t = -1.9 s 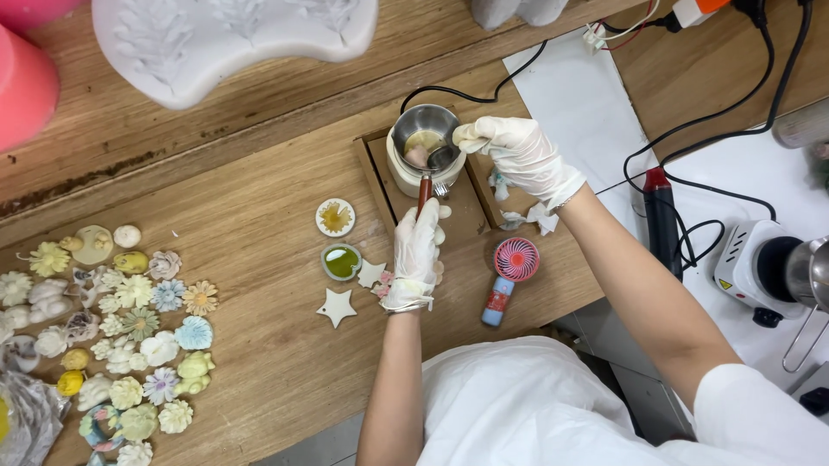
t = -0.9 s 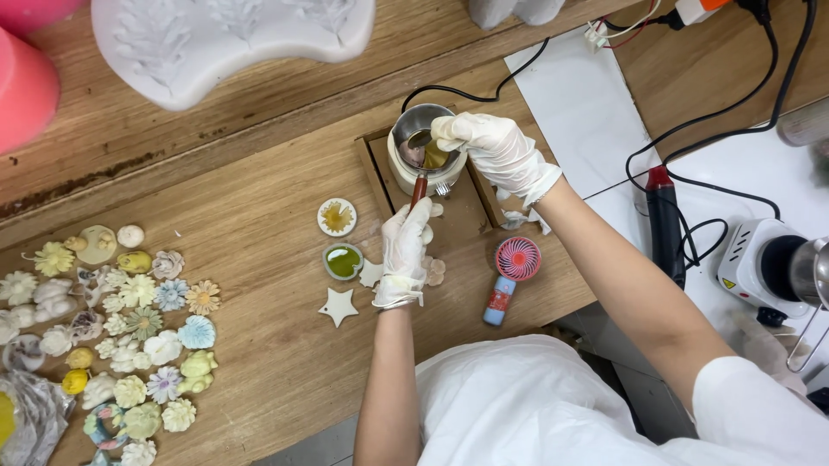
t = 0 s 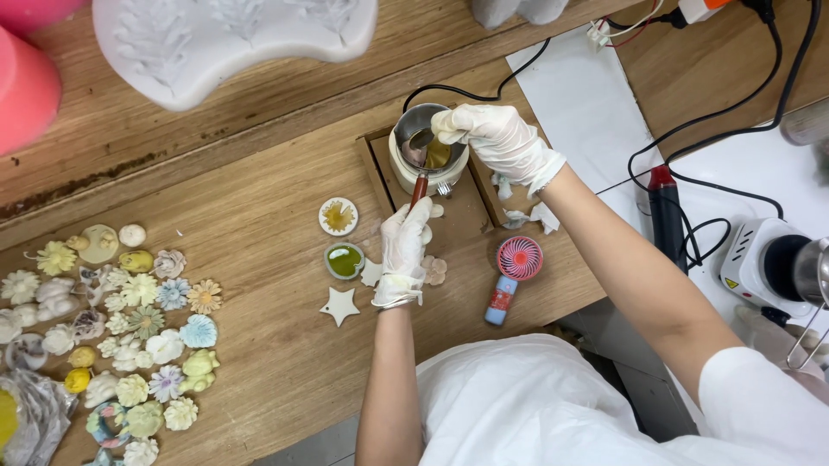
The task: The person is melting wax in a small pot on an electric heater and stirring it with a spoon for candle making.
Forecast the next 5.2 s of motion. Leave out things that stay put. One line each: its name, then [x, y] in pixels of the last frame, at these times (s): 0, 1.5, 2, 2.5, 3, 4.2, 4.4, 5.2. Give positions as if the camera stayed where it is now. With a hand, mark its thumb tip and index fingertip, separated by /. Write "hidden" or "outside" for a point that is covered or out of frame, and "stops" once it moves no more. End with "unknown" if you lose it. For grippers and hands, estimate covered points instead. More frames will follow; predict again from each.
small metal spoon with wire handle: [427, 136] [439, 131] [424, 126] [441, 122] [443, 138] [414, 127] [432, 134] [437, 126]
pink wax chunk: [414, 153] [416, 136] [419, 139] [441, 144] [442, 152] [415, 148] [436, 153] [414, 147]
right hand: [453, 118]/[447, 135] [461, 130]/[451, 129] [444, 112]/[440, 128] [465, 110]/[454, 117] [454, 111]/[459, 108] [429, 119]/[425, 116] [442, 139]/[440, 130] [454, 131]/[452, 122]

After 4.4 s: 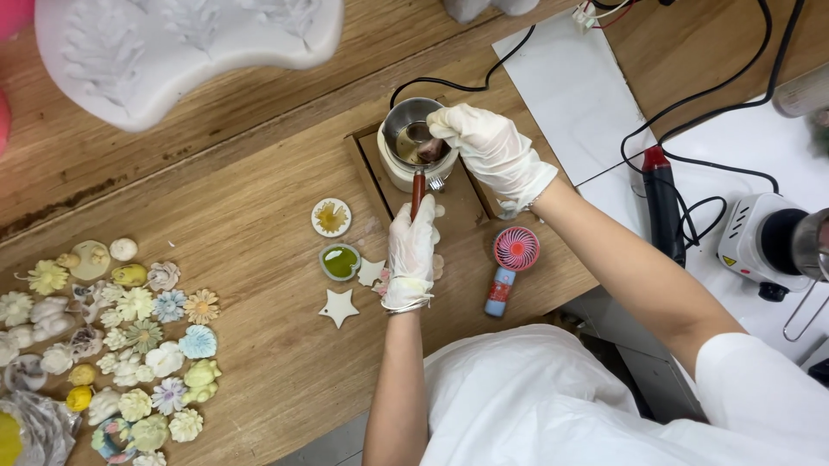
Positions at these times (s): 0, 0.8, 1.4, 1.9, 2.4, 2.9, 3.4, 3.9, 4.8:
pink wax chunk: [430, 150] [407, 145] [427, 139] [404, 135] [409, 149] [400, 138] [402, 139] [409, 153] [418, 155]
right hand: [436, 135]/[433, 127] [447, 127]/[445, 118] [442, 133]/[438, 119] [439, 129]/[434, 115] [443, 136]/[432, 126] [437, 139]/[435, 134] [453, 116]/[457, 117] [444, 152]/[433, 138] [446, 144]/[439, 137]

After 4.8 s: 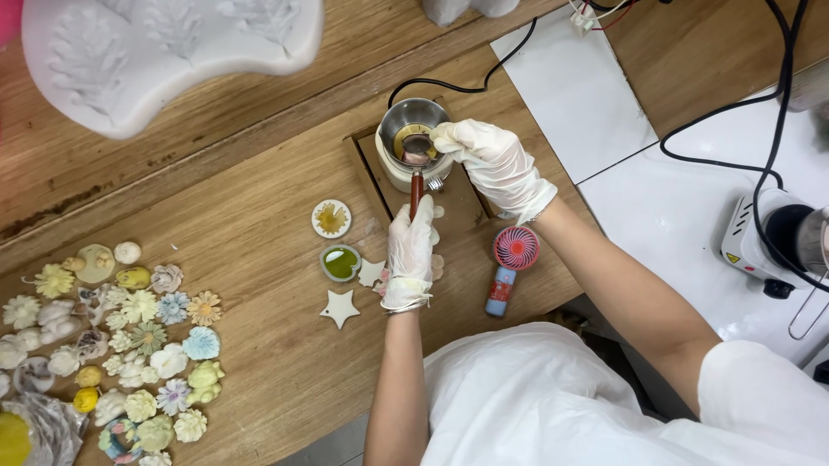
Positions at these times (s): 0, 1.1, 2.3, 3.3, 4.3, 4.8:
small metal spoon with wire handle: [426, 144] [429, 139] [443, 134] [449, 127] [437, 127] [428, 119]
pink wax chunk: [416, 158] [415, 152] [423, 141] [419, 141] [416, 148] [417, 130]
left hand: [426, 196]/[439, 213] [424, 198]/[437, 214] [425, 326]/[429, 345] [418, 318]/[428, 340] stops
right hand: [443, 146]/[436, 139] [440, 140]/[441, 130] [482, 113]/[478, 116] [458, 151]/[467, 117] [469, 148]/[453, 126] [457, 140]/[441, 118]

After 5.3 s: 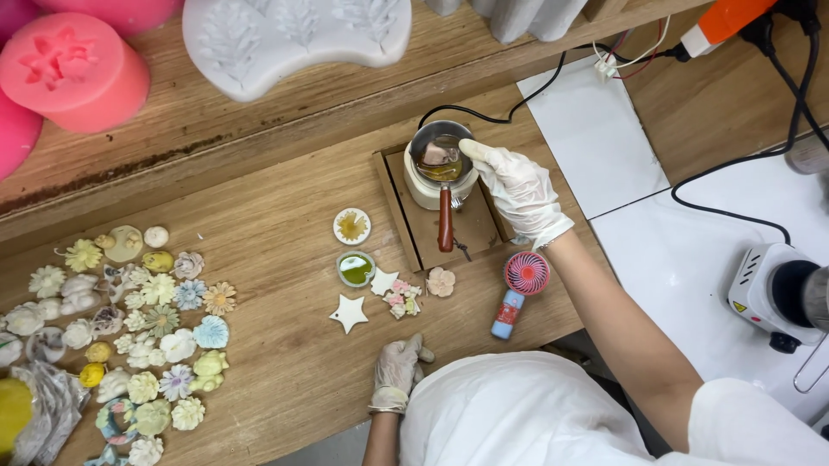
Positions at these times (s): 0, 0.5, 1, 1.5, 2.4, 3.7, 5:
small metal spoon with wire handle: [455, 142] [451, 146] [448, 157] [453, 147] [455, 147] [464, 145] [469, 154]
right hand: [479, 166]/[465, 144] [475, 166]/[463, 147] [475, 172]/[461, 155] [475, 165]/[465, 146] [477, 171]/[466, 150] [484, 150]/[478, 134] [492, 319]/[496, 305]

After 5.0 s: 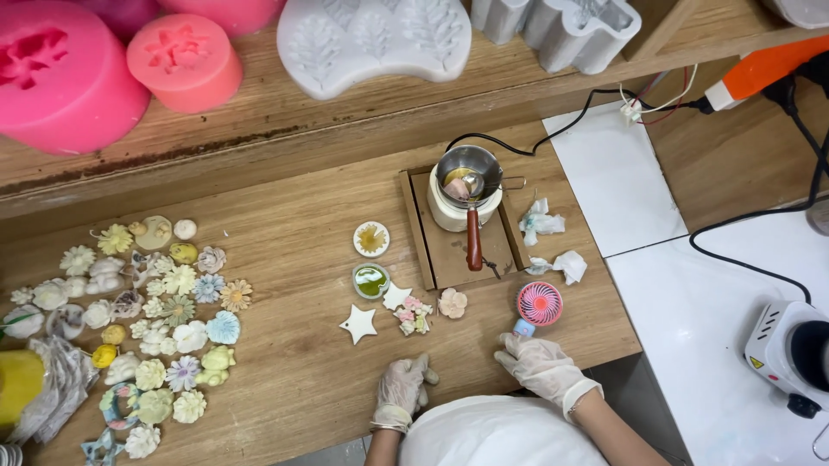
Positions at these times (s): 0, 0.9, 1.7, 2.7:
pink and blue handheld fan: [535, 313] [527, 323] [521, 326] [517, 326]
left hand: [427, 355]/[433, 382] [422, 362]/[428, 391] [382, 361]/[374, 355] [382, 321]/[332, 313]
right hand: [499, 355]/[503, 342] [508, 355]/[509, 342] [513, 346]/[511, 332] [513, 353]/[500, 333]

